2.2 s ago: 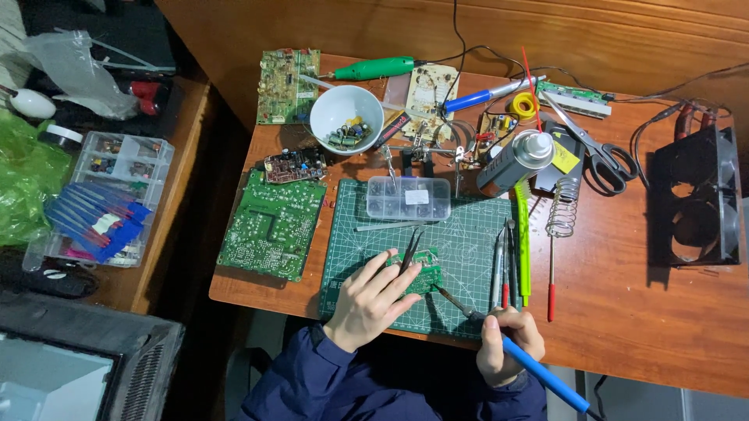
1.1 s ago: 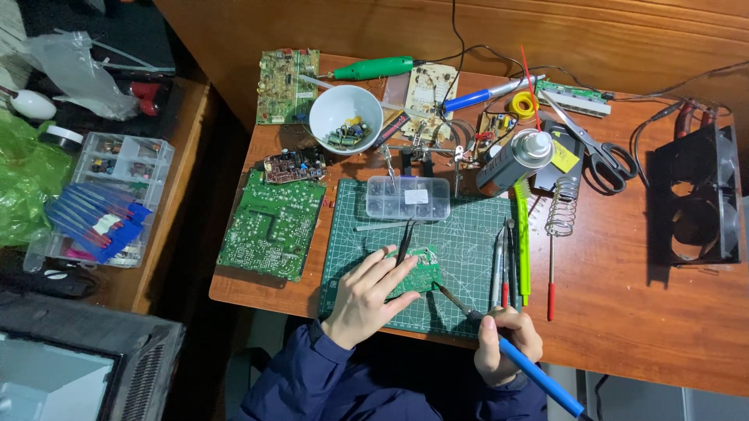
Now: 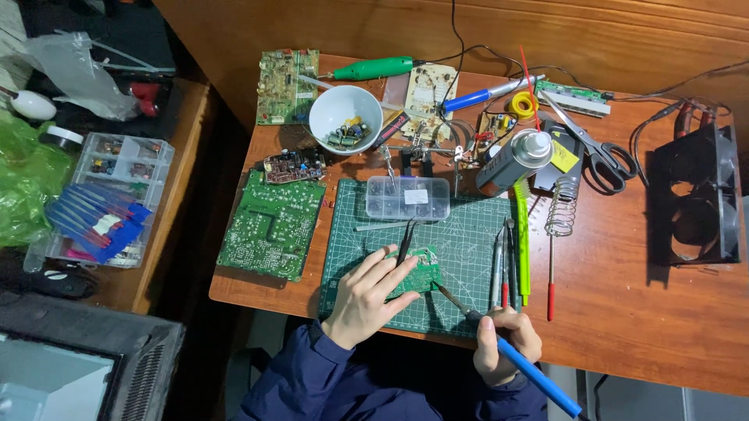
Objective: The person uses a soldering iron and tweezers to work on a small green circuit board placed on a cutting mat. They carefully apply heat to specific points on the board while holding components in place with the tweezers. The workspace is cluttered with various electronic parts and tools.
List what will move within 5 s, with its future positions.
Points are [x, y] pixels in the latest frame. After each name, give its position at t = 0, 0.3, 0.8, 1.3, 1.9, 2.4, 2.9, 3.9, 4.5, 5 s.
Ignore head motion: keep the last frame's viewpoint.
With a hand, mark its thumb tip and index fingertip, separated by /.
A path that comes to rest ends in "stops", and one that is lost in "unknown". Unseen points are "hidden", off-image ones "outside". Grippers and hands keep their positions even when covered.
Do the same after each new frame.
blue-handled soldering iron: [509, 350] [511, 352] [510, 354] [506, 355] [514, 356] [520, 357] [521, 357] [523, 351] stops
black curved tweezers: [404, 248] [405, 248] [407, 249] [407, 250] [409, 250] [404, 250] [393, 251] [397, 255] [403, 271] [419, 278]
left hand: [416, 290]/[414, 258] [417, 290]/[415, 259] [417, 291]/[415, 261] [418, 291]/[416, 261] [418, 293]/[418, 262] [418, 296]/[415, 260] [412, 285]/[407, 262] [399, 280]/[405, 267] [401, 274]/[413, 262] [419, 279]/[421, 269]
right hand: [487, 317]/[489, 328] [489, 320]/[491, 330] [488, 320]/[488, 330] [484, 320]/[487, 332] [500, 327]/[501, 338] [508, 327]/[507, 337] [509, 327]/[510, 337] [517, 328]/[520, 335] [517, 329]/[526, 329] [518, 329]/[527, 329]

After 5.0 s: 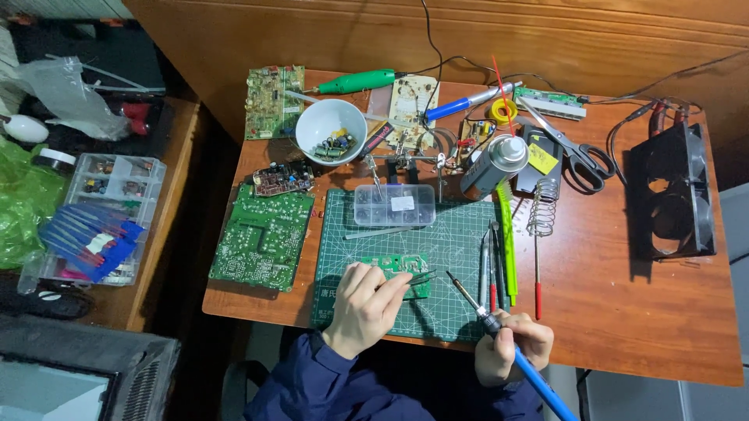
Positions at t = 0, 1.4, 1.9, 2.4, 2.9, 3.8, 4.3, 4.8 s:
blue-handled soldering iron: [513, 350] [499, 350] [489, 347] stops
black curved tweezers: [406, 282] [391, 281] stops
left hand: [406, 283]/[408, 274] [392, 285]/[386, 277] stops
right hand: [505, 328]/[514, 328] [484, 322]/[487, 330] [473, 319]/[476, 328] [468, 318]/[474, 328] stops

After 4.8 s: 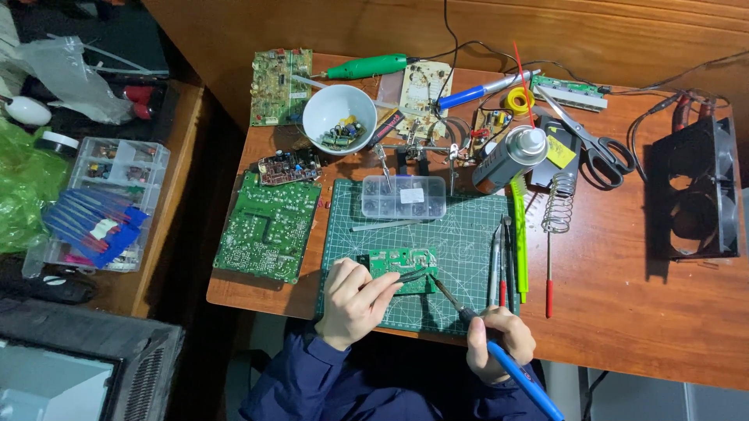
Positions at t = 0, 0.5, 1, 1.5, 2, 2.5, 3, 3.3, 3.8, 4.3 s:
black curved tweezers: [400, 278] [399, 278] [380, 261] [381, 242] stops
left hand: [400, 282]/[395, 273] [400, 283]/[396, 274] [380, 263]/[384, 255] [365, 254]/[378, 240] [418, 292]/[405, 253] [418, 294]/[407, 256] stops

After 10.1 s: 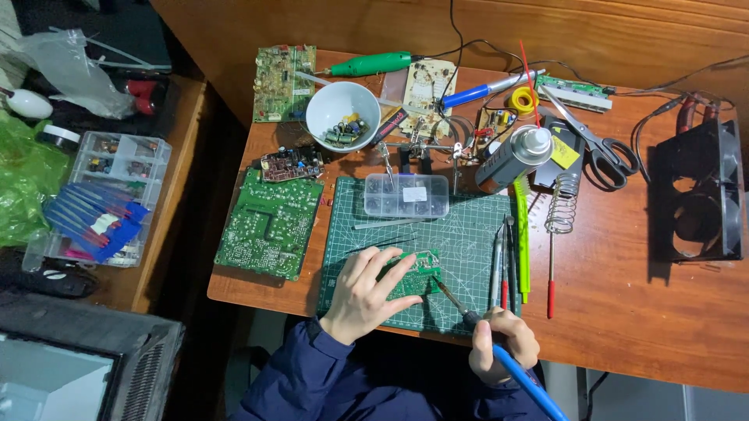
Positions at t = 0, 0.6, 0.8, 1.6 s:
blue-handled soldering iron: [500, 352] [502, 353] [524, 352] [527, 354]
left hand: [421, 295]/[411, 257] [419, 290]/[408, 255] [418, 283]/[401, 251] [418, 281]/[398, 248]
right hand: [483, 321]/[486, 328] [486, 322]/[489, 331] [511, 320]/[511, 333] [516, 322]/[515, 333]

